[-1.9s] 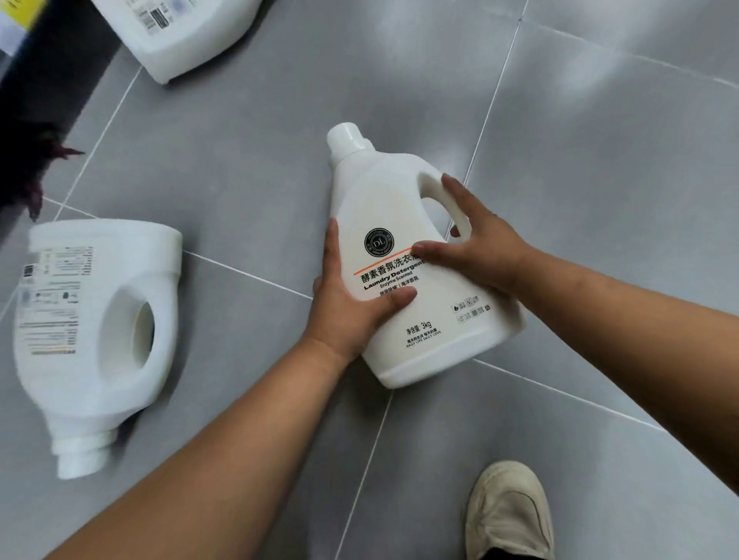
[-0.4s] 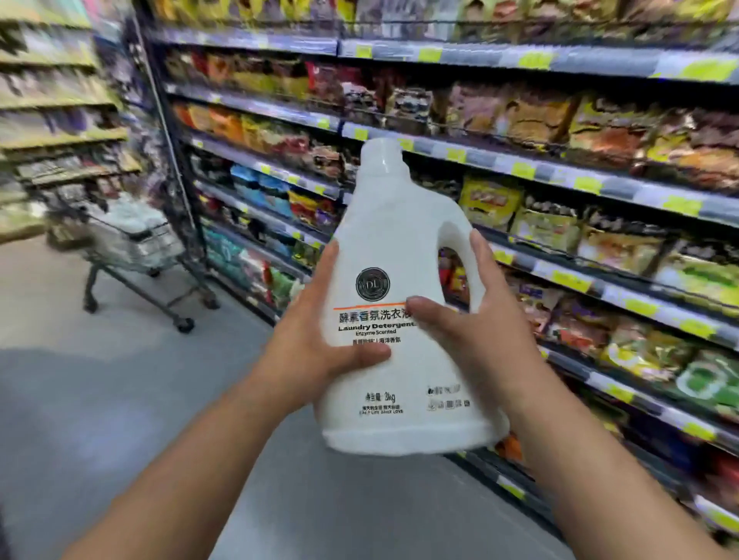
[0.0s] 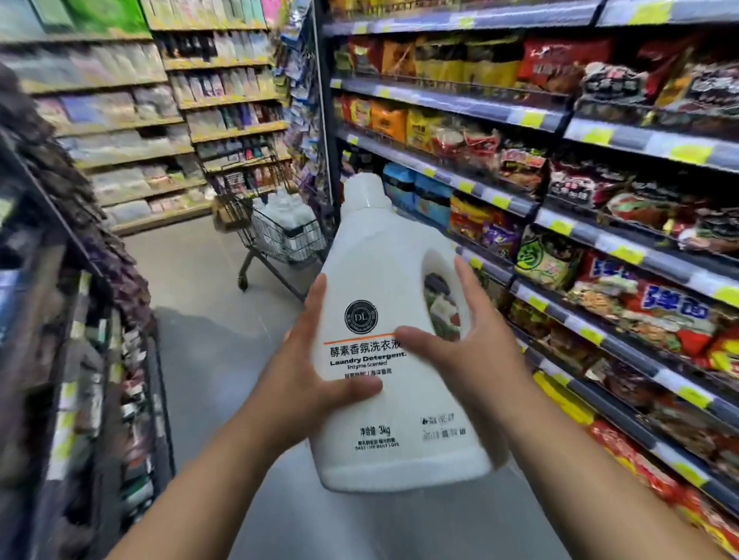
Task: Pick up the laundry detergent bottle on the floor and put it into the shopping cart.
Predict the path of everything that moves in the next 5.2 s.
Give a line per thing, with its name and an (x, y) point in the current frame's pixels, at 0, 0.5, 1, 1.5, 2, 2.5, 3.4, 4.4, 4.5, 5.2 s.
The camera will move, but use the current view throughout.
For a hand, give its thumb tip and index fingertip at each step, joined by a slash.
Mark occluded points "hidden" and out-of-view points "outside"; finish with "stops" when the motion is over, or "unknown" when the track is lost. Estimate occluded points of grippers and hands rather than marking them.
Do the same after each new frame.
white laundry detergent bottle: (395, 346) (299, 198) (237, 177) (244, 160) (251, 147) (251, 144) (258, 167) (269, 203) stops
left hand: (380, 391)/(326, 275) (301, 230)/(258, 181) (231, 190)/(213, 173) (242, 171)/(235, 160) (252, 164)/(251, 159) (249, 172)/(257, 158) (253, 184)/(266, 182) (264, 217)/(275, 214) stops
right hand: (394, 337)/(464, 246) (300, 201)/(324, 166) (243, 186)/(263, 166) (252, 167)/(274, 158) (264, 164)/(276, 159) (258, 166)/(273, 158) (255, 184)/(276, 184) (270, 221)/(284, 218) stops

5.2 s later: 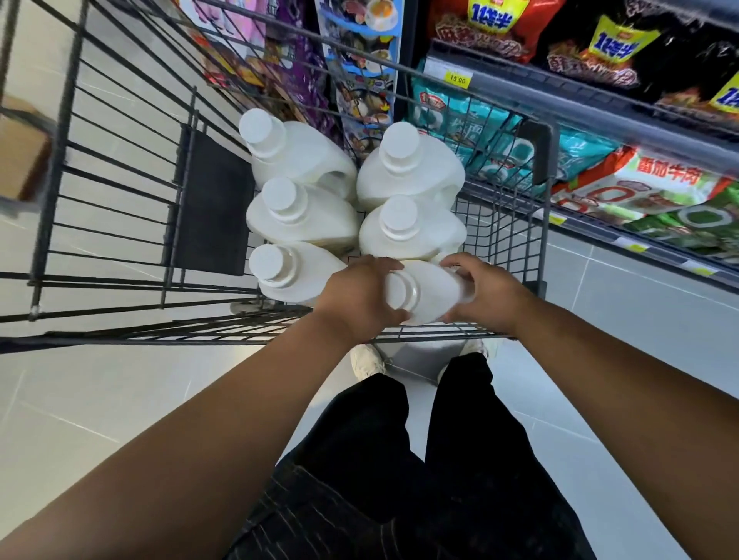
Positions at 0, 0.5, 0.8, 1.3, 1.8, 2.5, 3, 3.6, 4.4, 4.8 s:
white laundry detergent bottle: (424, 291) (445, 282) (460, 289) (454, 286) stops
left hand: (404, 311)/(396, 260) (438, 306)/(429, 256) (455, 317)/(446, 250) outside unknown
right hand: (442, 321)/(439, 263) (451, 315)/(464, 247) (497, 320)/(522, 244) outside unknown

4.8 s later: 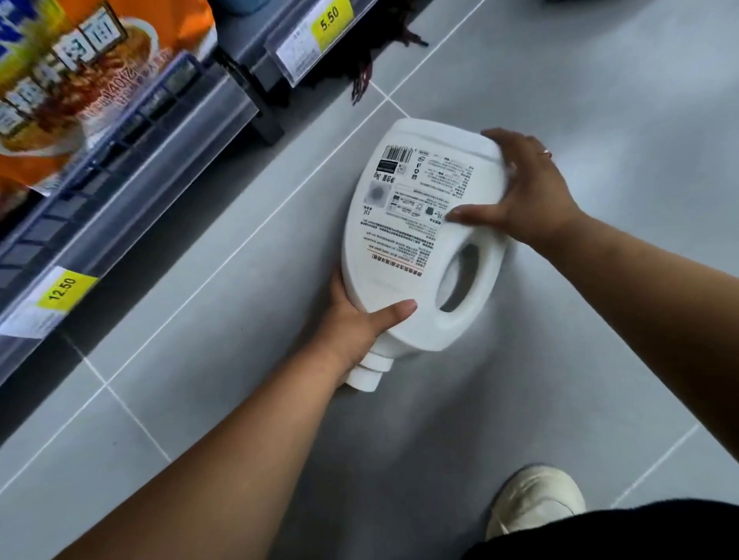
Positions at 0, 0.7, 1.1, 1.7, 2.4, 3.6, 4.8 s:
left hand: (418, 311)/(362, 264) (331, 436)/(221, 221) unknown
right hand: (451, 215)/(478, 144) (484, 231)/(569, 32) unknown

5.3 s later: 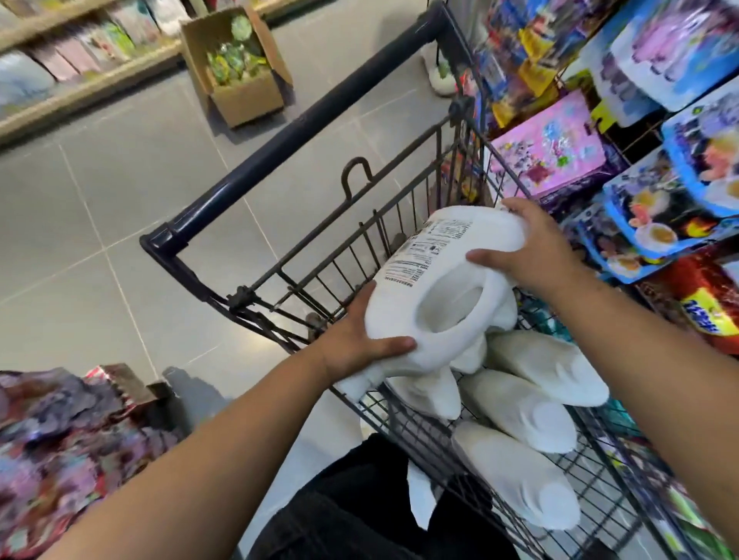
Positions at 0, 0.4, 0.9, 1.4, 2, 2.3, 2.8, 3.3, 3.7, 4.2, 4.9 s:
white laundry detergent bottle: (439, 289) (424, 279) (409, 290) (409, 290) hidden hidden hidden hidden hidden hidden hidden
left hand: (422, 352)/(383, 286) (412, 365)/(377, 275) (533, 428)/(526, 308) outside unknown
right hand: (467, 253)/(499, 205) (448, 262)/(487, 209) (582, 375)/(647, 322) outside unknown

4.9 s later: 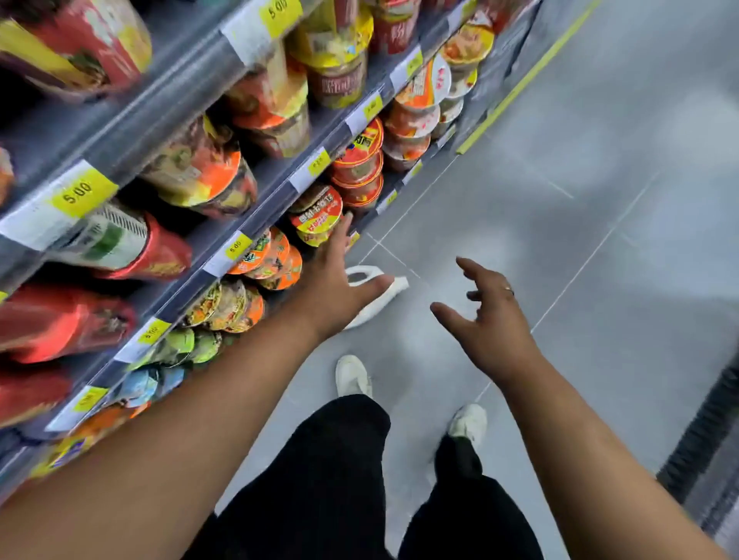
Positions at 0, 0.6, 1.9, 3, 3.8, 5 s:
left hand: (388, 276)/(352, 214) (357, 311)/(328, 285) (370, 301)/(337, 277) unknown
right hand: (435, 303)/(459, 256) (398, 298)/(406, 275) (398, 293)/(408, 259) unknown

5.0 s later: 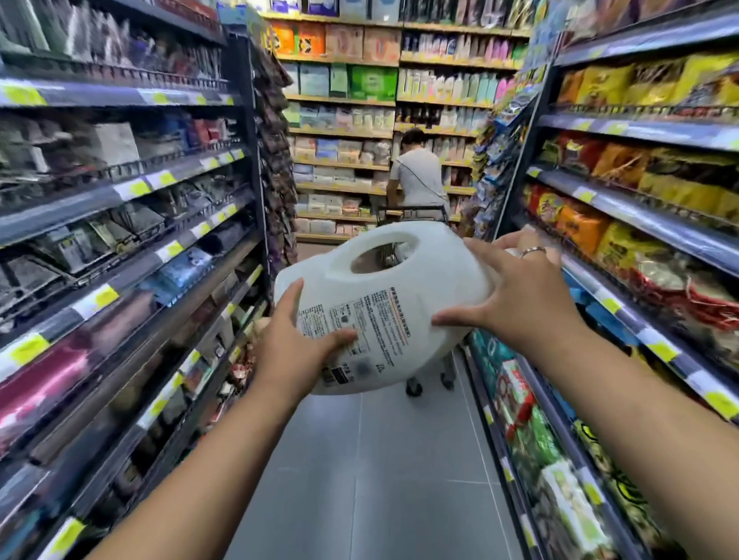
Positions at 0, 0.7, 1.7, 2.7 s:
white laundry detergent bottle: (381, 306) (396, 227) (424, 226) (431, 248)
left hand: (360, 335)/(306, 279) (385, 238)/(362, 221) (416, 227)/(409, 218) (430, 242)/(430, 236)
right hand: (431, 316)/(457, 241) (414, 218)/(428, 193) (435, 224)/(452, 218) (439, 251)/(456, 260)

